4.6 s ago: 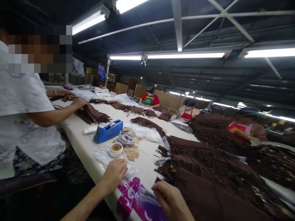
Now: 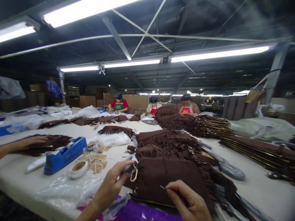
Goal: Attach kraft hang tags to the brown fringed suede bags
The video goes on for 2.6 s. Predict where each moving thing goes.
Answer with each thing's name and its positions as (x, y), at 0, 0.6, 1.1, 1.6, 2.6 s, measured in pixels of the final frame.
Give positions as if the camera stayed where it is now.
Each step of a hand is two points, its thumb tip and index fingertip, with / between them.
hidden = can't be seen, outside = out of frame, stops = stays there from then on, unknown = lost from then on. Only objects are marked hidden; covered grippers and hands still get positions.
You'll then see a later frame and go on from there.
coiled plastic-wrapped strap: (128, 169) (138, 186) outside outside outside
left hand: (127, 174)/(134, 164) (137, 200)/(149, 191) outside outside (155, 169)/(155, 176)
right hand: (166, 188)/(165, 193) (157, 192)/(158, 205) outside outside (184, 205)/(191, 216)

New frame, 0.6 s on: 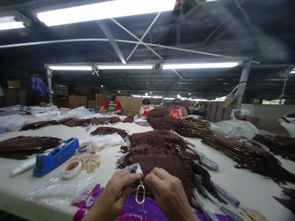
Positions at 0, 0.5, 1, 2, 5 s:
coiled plastic-wrapped strap: (133, 174) (147, 219) (157, 212) (174, 201) (174, 201)
left hand: (131, 187)/(141, 179) (144, 211)/(147, 215) (180, 218)/outside (146, 165)/(147, 170) unknown
right hand: (148, 178)/(149, 189) (154, 217)/(147, 210) outside (170, 192)/(175, 200) (185, 180)/(182, 183)

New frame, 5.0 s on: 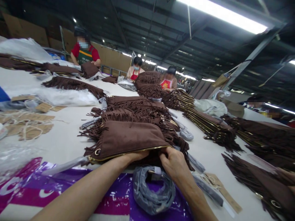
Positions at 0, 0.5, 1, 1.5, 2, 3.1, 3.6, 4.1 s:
right hand: (163, 153)/(159, 155) (161, 150)/(156, 151) (166, 164)/(159, 163) (175, 162)/(179, 170) (170, 148)/(164, 146) (171, 155)/(166, 153) (172, 157)/(166, 158) (166, 157)/(161, 160)

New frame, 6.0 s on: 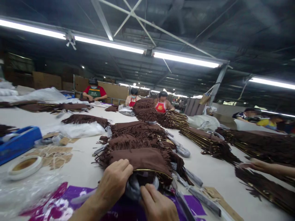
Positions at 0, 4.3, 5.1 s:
brown fringed suede bag: (138, 161) (132, 161) (129, 168)
kraft hang tag with string: hidden (215, 165) (212, 151)
left hand: (129, 170)/(130, 178) (145, 170)/(146, 170) (200, 169)/(194, 171)
right hand: (144, 192)/(140, 187) (211, 162)/(211, 162) (215, 151)/(209, 149)

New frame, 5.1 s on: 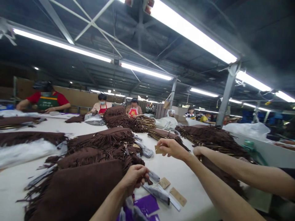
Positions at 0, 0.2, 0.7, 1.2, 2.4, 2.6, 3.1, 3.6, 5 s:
brown fringed suede bag: (85, 192) (85, 192) (85, 192) (85, 192) (86, 192) (85, 192) (84, 194) (83, 200) (86, 197)
kraft hang tag with string: (159, 149) (158, 149) (149, 146) (142, 145) outside outside outside (147, 215) (135, 210)
left hand: (150, 168)/(147, 172) (142, 168)/(137, 171) (124, 189)/(132, 167) (133, 183)/(136, 180) (125, 197)/(128, 200) (123, 211)/(128, 196) (125, 194)/(126, 200) (133, 186)/(128, 197) (125, 174)/(126, 176)
right hand: (161, 149)/(158, 148) (160, 149)/(157, 148) (152, 146)/(149, 146) (146, 145)/(142, 145) (141, 199)/(143, 204) (133, 208)/(131, 210) (136, 202)/(135, 207) (136, 188)/(136, 194) (127, 181)/(130, 191)

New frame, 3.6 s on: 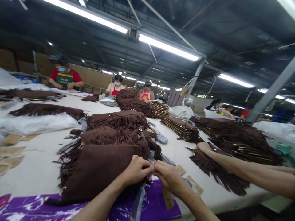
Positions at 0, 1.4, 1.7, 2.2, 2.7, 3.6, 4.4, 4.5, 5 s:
kraft hang tag with string: (168, 197) (157, 191) (154, 190) hidden hidden hidden hidden hidden hidden
left hand: (153, 168)/(147, 177) (146, 157)/(145, 158) (145, 158)/(145, 158) (142, 158)/(143, 152) (140, 153)/(139, 158) (144, 161)/(143, 165) (142, 166)/(143, 168) (142, 169)/(142, 169) (145, 168)/(144, 166)
right hand: (155, 170)/(155, 176) (148, 164)/(149, 172) (145, 164)/(144, 169) (146, 164)/(145, 170) (151, 163)/(148, 169) (145, 162)/(145, 170) (147, 161)/(149, 170) (147, 162)/(148, 170) (152, 188)/(153, 182)

